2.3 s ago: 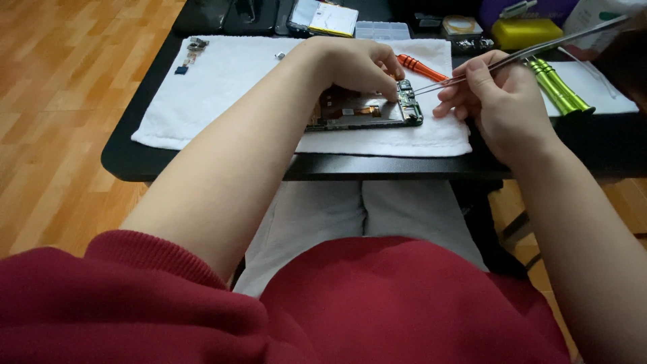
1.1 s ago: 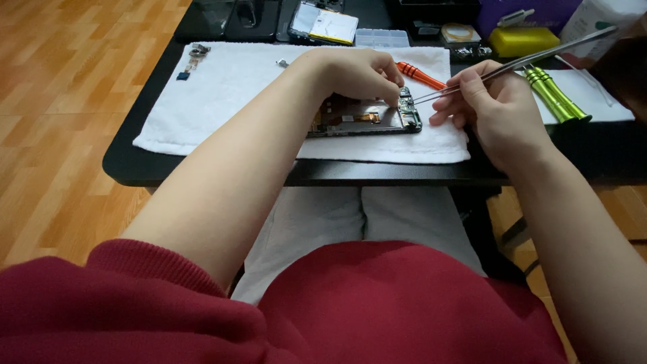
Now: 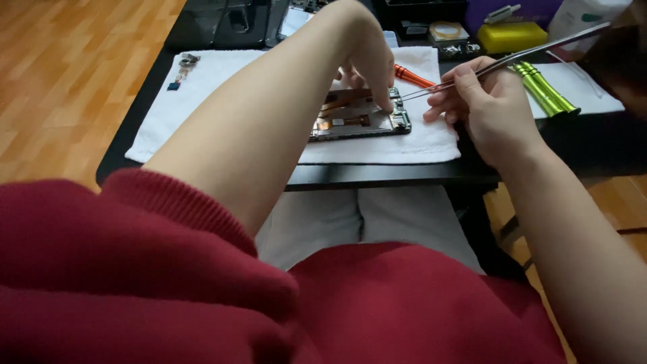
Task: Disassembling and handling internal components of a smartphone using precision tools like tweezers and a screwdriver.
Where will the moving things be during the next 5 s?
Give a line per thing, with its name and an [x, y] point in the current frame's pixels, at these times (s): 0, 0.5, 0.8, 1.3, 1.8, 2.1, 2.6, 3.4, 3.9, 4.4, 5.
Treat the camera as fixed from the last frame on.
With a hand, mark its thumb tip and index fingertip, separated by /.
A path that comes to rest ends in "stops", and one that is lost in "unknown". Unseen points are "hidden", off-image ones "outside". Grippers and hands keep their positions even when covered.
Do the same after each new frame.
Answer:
left hand: [392, 115]/[383, 92] [384, 111]/[359, 96] [393, 113]/[364, 102] [388, 107]/[389, 88] [388, 106]/[388, 87] [388, 107]/[388, 88] [390, 109]/[389, 88] [389, 111]/[388, 92] [391, 112]/[389, 91] [369, 99]/[378, 77] [379, 99]/[389, 97]

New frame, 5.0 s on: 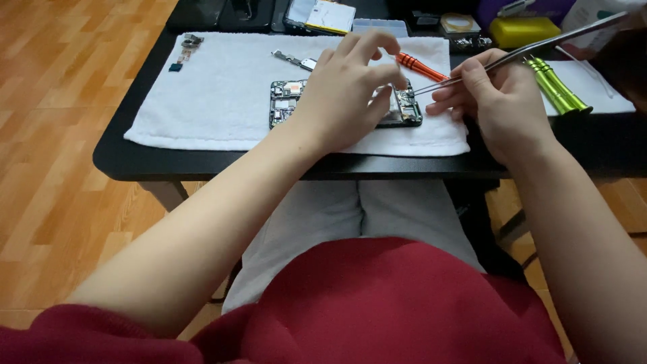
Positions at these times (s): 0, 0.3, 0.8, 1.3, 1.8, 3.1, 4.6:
left hand: [389, 91]/[399, 90] [396, 106]/[396, 106] [391, 109]/[397, 110] [395, 110]/[399, 110] [396, 111]/[391, 56] [333, 81]/[346, 83] [365, 75]/[394, 86]

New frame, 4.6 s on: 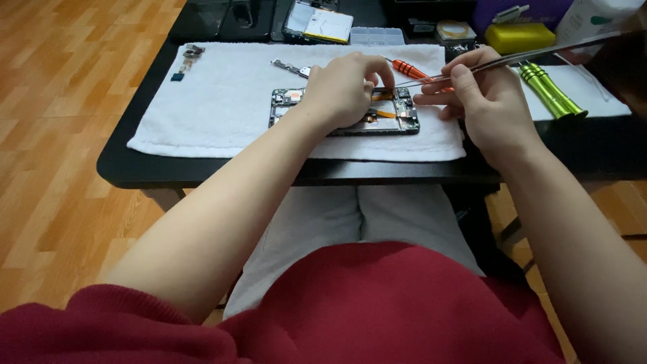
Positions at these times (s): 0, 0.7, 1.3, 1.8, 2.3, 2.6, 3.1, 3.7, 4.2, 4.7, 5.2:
long metal tweezers: [505, 61] [512, 58] [513, 55] [502, 62] [478, 91] [477, 134] stops
left hand: [362, 81]/[391, 92] [352, 90]/[391, 98] [358, 68]/[391, 60] [392, 101]/[399, 82] [389, 102]/[380, 87] [378, 101]/[369, 84] stops
right hand: [455, 65]/[447, 74] [466, 64]/[458, 72] [470, 69]/[457, 80] [456, 67]/[447, 76] [484, 77]/[464, 74] [467, 71]/[445, 59] [403, 122]/[390, 107] [407, 103]/[404, 102] [396, 106]/[393, 105] [396, 101]/[393, 103] [399, 97]/[400, 99]

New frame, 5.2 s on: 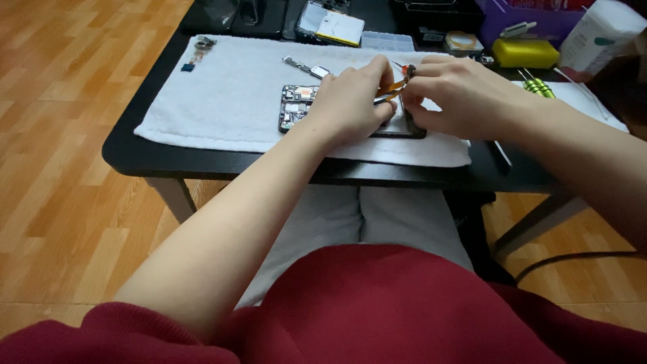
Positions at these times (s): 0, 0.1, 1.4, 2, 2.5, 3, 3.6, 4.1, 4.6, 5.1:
left hand: [391, 106]/[385, 90] [391, 107]/[385, 91] [394, 103]/[403, 97] [395, 104]/[402, 96] [394, 105]/[403, 95] [387, 102]/[392, 92] [382, 87]/[384, 84] [390, 86]/[389, 81] stops
right hand: [413, 104]/[413, 106] [412, 103]/[412, 106] [423, 107]/[408, 107] [436, 108]/[407, 115] [433, 111]/[408, 117] [437, 114]/[409, 110] [412, 137]/[423, 114] [416, 139]/[422, 115] [414, 141]/[423, 117] [409, 132]/[419, 119]

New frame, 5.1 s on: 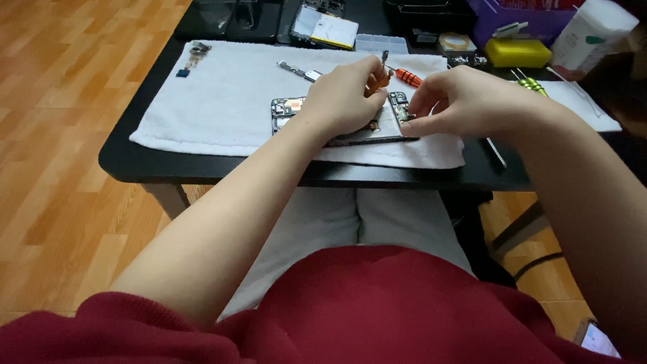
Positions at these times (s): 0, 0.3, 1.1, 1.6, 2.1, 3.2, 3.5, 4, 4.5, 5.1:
opened smartphone: [346, 120] [348, 123] [348, 126] [363, 131] [379, 162] [389, 174] [389, 177] [383, 172] stops
left hand: [382, 92]/[382, 85] [387, 108]/[391, 92] [401, 117]/[383, 94] [395, 69]/[390, 52] [395, 85]/[392, 65] [400, 91]/[408, 67] [398, 92]/[409, 74] [397, 91]/[402, 82] [396, 89]/[399, 87] [390, 102]/[405, 80]
right hand: [400, 134]/[410, 120] [409, 119]/[415, 113] [402, 125]/[407, 105] [416, 68]/[408, 69] [418, 71]/[416, 71] [420, 74]/[424, 71] [419, 77]/[420, 79] [411, 80]/[410, 80] [407, 80]/[406, 83] [406, 83]/[405, 84]

